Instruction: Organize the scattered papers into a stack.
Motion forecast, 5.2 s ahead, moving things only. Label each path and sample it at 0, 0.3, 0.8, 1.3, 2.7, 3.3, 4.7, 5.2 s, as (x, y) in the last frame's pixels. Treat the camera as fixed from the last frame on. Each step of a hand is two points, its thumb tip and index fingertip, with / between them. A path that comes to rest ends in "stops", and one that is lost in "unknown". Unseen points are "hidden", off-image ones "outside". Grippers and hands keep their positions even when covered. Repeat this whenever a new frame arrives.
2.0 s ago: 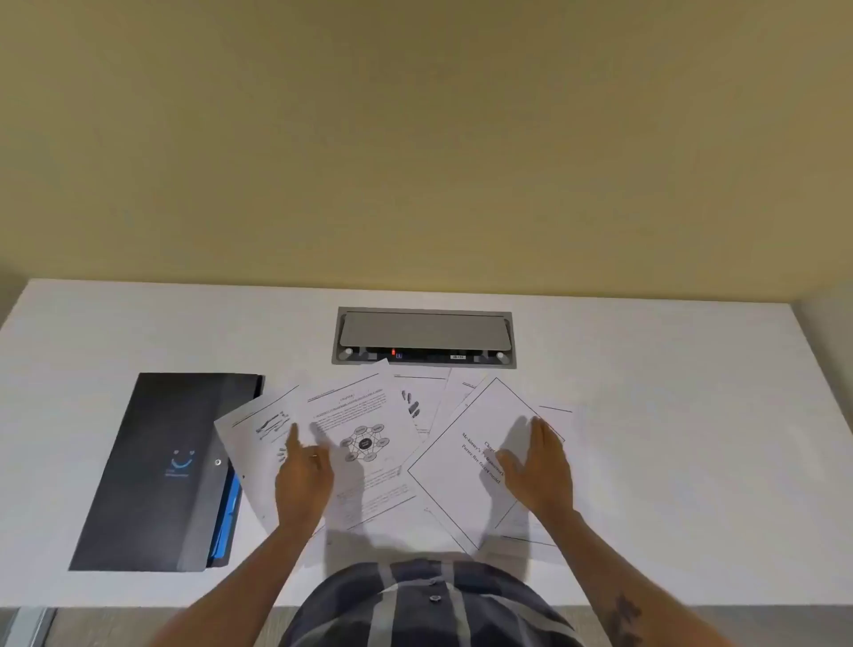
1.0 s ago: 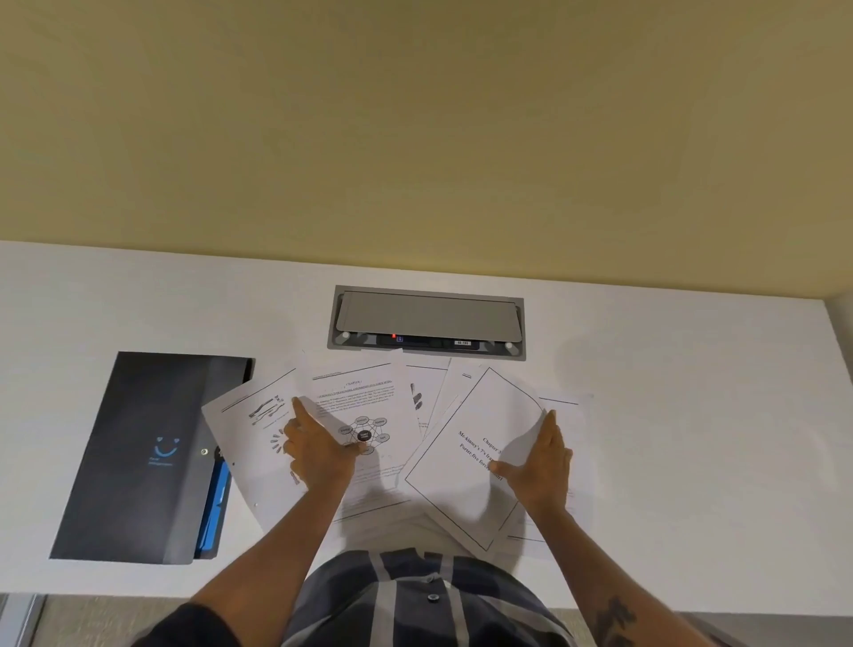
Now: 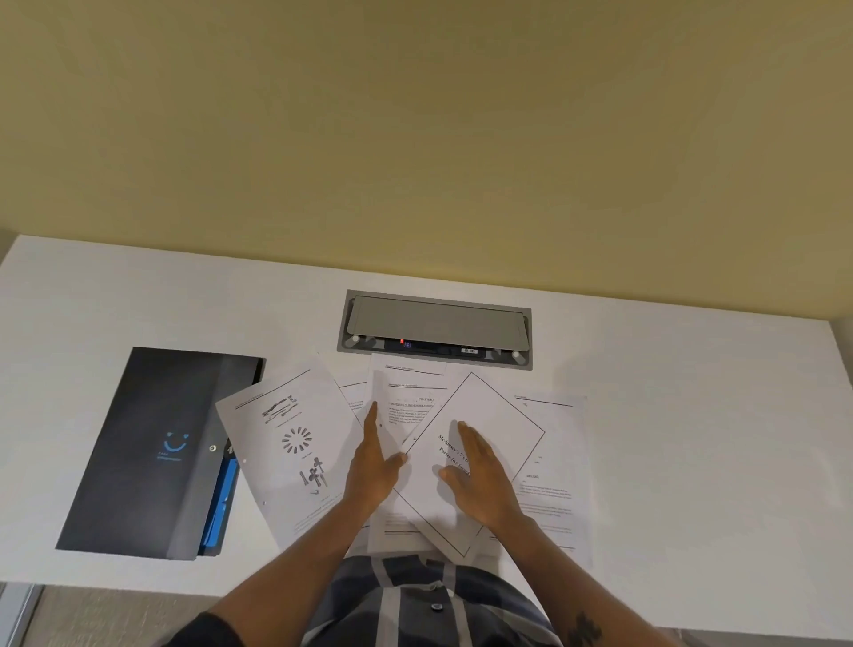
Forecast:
paper stack with chapter title page: (464, 462) (461, 461) (428, 455) (410, 450) (413, 433) (357, 473) (412, 483) (435, 509)
left hand: (413, 450)/(380, 404) (409, 460)/(373, 411) (372, 463)/(347, 428) (349, 455)/(327, 428) (366, 445)/(354, 418) (312, 476)/(299, 469) (367, 474)/(366, 467) (383, 484)/(383, 486)
right hand: (440, 462)/(463, 420) (464, 453)/(485, 422) (469, 453)/(508, 443) (457, 439)/(477, 413) (450, 440)/(459, 416) (535, 468)/(575, 397) (569, 449)/(566, 435) (498, 475)/(481, 460)

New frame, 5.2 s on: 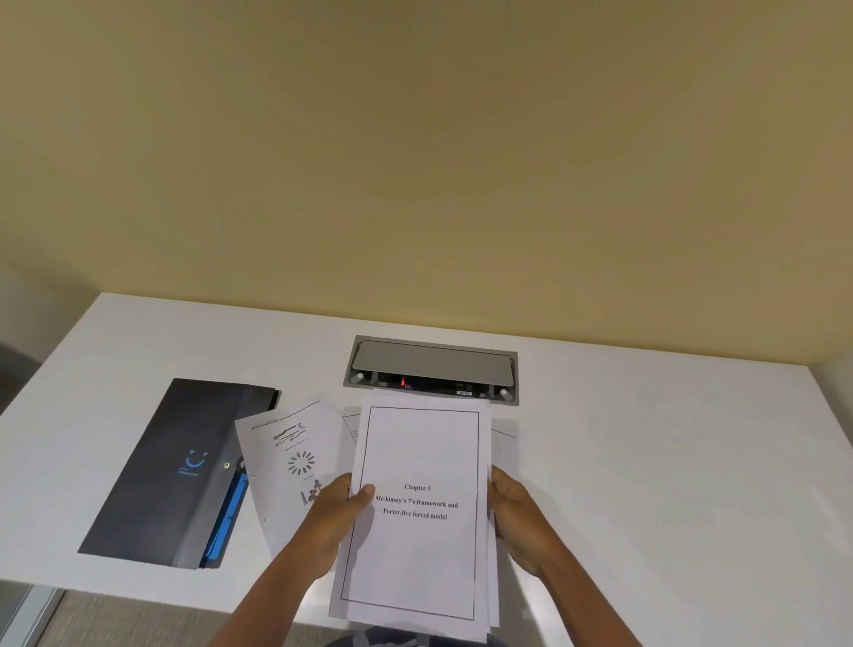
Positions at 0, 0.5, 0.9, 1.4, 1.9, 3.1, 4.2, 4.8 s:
paper stack with chapter title page: (416, 511) (378, 518) (364, 522) (371, 506) (380, 506) (337, 534) (368, 497) (368, 505)
printed sheet with table: (505, 447) (471, 488) (469, 480) (477, 486) (470, 490) hidden hidden hidden
printed sheet with petal diagrams: (420, 437) (420, 437) (420, 437) hidden hidden (415, 459) (456, 468) hidden
left hand: (370, 486)/(372, 491) (331, 509)/(325, 499) (312, 520)/(307, 513) (323, 499)/(322, 491) (332, 497)/(331, 488) (282, 544)/(279, 535) (317, 496)/(319, 487) (321, 503)/(322, 500)
right hand: (473, 478)/(459, 466) (474, 474)/(515, 424) (480, 493)/(514, 431) (509, 480)/(515, 477) (481, 461)/(462, 456) (428, 473)/(457, 408) (470, 448)/(457, 441) (410, 471)/(398, 465)

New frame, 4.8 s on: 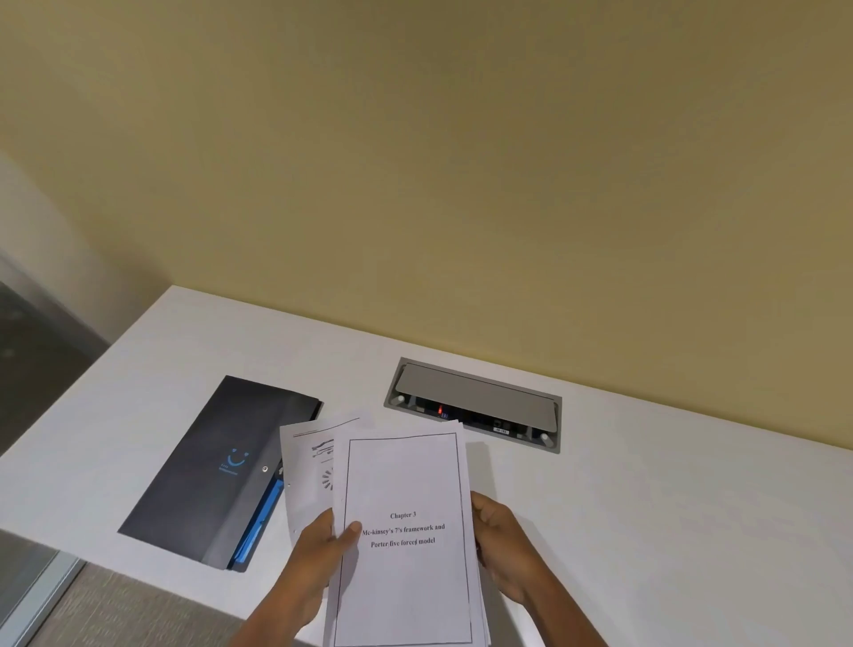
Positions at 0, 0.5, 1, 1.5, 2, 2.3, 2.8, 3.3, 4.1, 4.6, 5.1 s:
paper stack with chapter title page: (404, 536) (337, 538) (304, 535) (316, 527) (337, 521) (351, 517) (358, 540) (315, 554) (333, 536) (370, 512) (409, 496)
printed sheet with logo and ring graphic: (312, 471) (312, 471) (312, 471) (312, 471) (312, 471) (312, 471) (312, 471) (361, 444) (399, 458) (452, 479) (492, 475)
printed sheet with text paragraphs: hidden (408, 479) (403, 506) (429, 505) (531, 496) (484, 507) hidden hidden hidden hidden hidden
left hand: (356, 526)/(358, 523) (289, 539)/(290, 524) (255, 536)/(256, 519) (270, 529)/(271, 512) (290, 520)/(295, 507) (304, 513)/(307, 496) (310, 527)/(313, 519) (266, 565)/(266, 547) (291, 549)/(287, 533) (327, 517)/(316, 508) (358, 495)/(347, 491)
right hand: (451, 508)/(437, 499) (417, 494)/(428, 460) (397, 495)/(419, 424) (441, 494)/(445, 480) (584, 483)/(578, 485) (524, 487)/(519, 491) (414, 518)/(392, 504) (380, 471)/(395, 418) (408, 505)/(441, 437) (470, 502)/(460, 488) (482, 504)/(477, 484)

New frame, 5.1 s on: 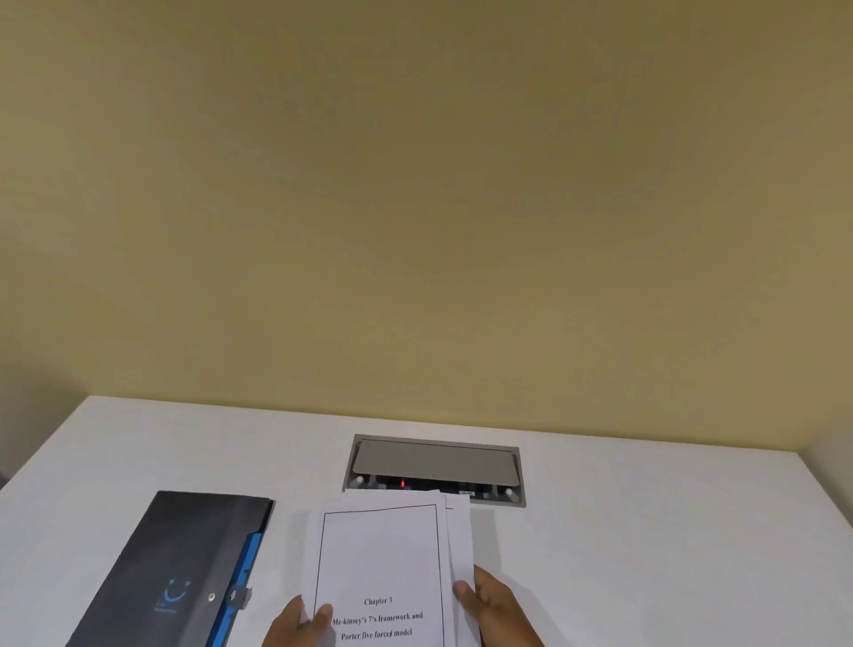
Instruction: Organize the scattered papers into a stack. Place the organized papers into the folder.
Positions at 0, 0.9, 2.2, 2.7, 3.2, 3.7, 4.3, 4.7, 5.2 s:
black folder with blue smiley: (171, 584) (171, 584) (171, 584) (171, 584) (156, 601) (168, 592) (287, 599) (348, 613) (351, 613)
paper stack with chapter title page: (380, 594) (424, 584) (429, 591) (444, 632) outside (451, 644) (504, 598) (494, 579) (426, 611)
left hand: (322, 607)/(310, 603) (366, 579)/(364, 568) (374, 593)/(378, 575) outside/(221, 635) outside/(180, 626) (203, 643)/(188, 589) (290, 630)/(288, 580) (347, 634)/(340, 582) (366, 623)/(354, 580)
right hand: (457, 584)/(449, 563) (469, 578)/(466, 555) (469, 603)/(473, 580) (478, 643)/(475, 625) outside/(479, 646) outside/(485, 635) (546, 600)/(545, 585) (536, 576)/(537, 562) (457, 593)/(458, 580)

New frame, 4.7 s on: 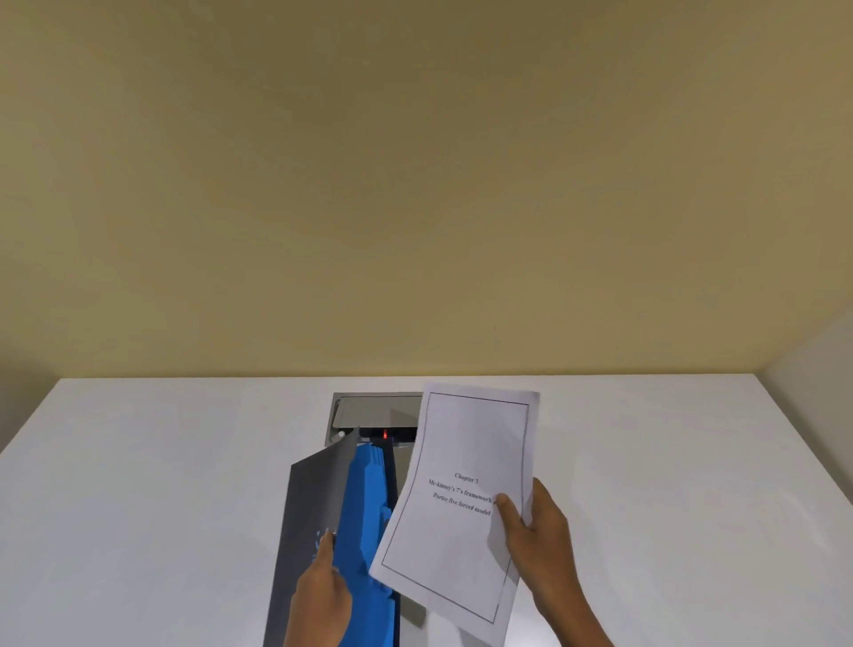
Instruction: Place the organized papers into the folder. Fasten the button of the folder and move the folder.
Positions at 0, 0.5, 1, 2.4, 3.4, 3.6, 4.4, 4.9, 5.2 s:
black folder with blue smiley: (331, 547) (335, 548) (343, 548) (370, 544) (359, 540) (357, 539) stops
paper stack with chapter title page: (462, 503) (403, 537) (382, 537) hidden hidden hidden hidden hidden hidden
left hand: (333, 566)/(324, 523) (349, 555)/(337, 520) (351, 554)/(348, 530) (408, 556)/(389, 519) (369, 590)/(337, 541) stops
right hand: (502, 497)/(502, 484) (430, 519)/(431, 508) (395, 516)/(402, 498) (412, 529)/(411, 538) (415, 533)/(411, 525) (414, 534)/(414, 519) (411, 528)/(411, 516) (417, 527)/(412, 522) (410, 532)/(412, 518)

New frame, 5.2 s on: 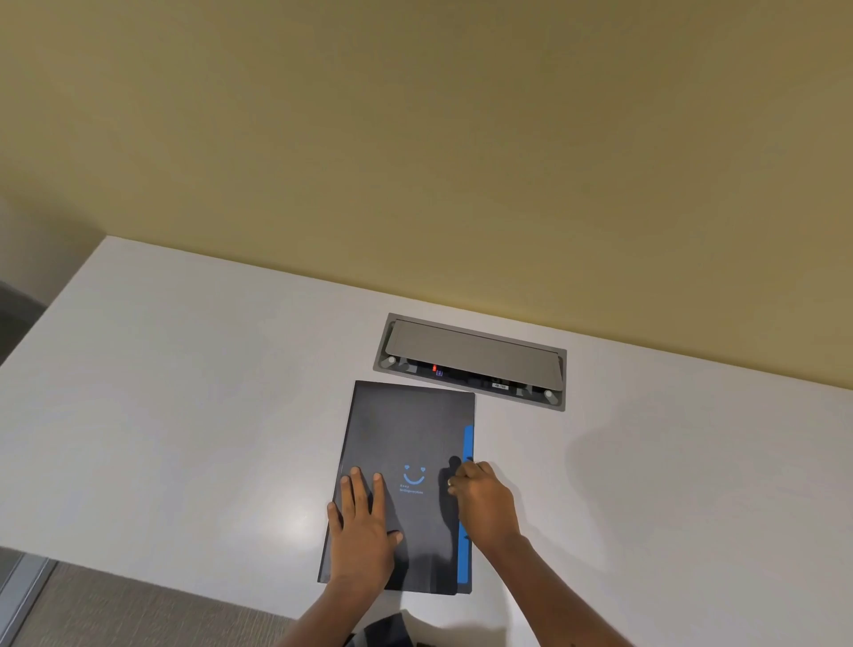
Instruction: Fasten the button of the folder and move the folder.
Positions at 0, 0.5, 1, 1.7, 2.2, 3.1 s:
black folder with blue smiley: (401, 486) (402, 486) (402, 488) (404, 489) (365, 491) (302, 364)
left hand: (401, 524)/(375, 470) (401, 523)/(375, 470) (398, 526)/(374, 471) (337, 510)/(320, 479) (299, 494)/(310, 472) (253, 351)/(253, 349)
right hand: (452, 482)/(456, 467) (455, 482)/(459, 471) (455, 474)/(456, 476) (473, 488)/(477, 480) (439, 490)/(433, 486) (346, 378)/(356, 364)

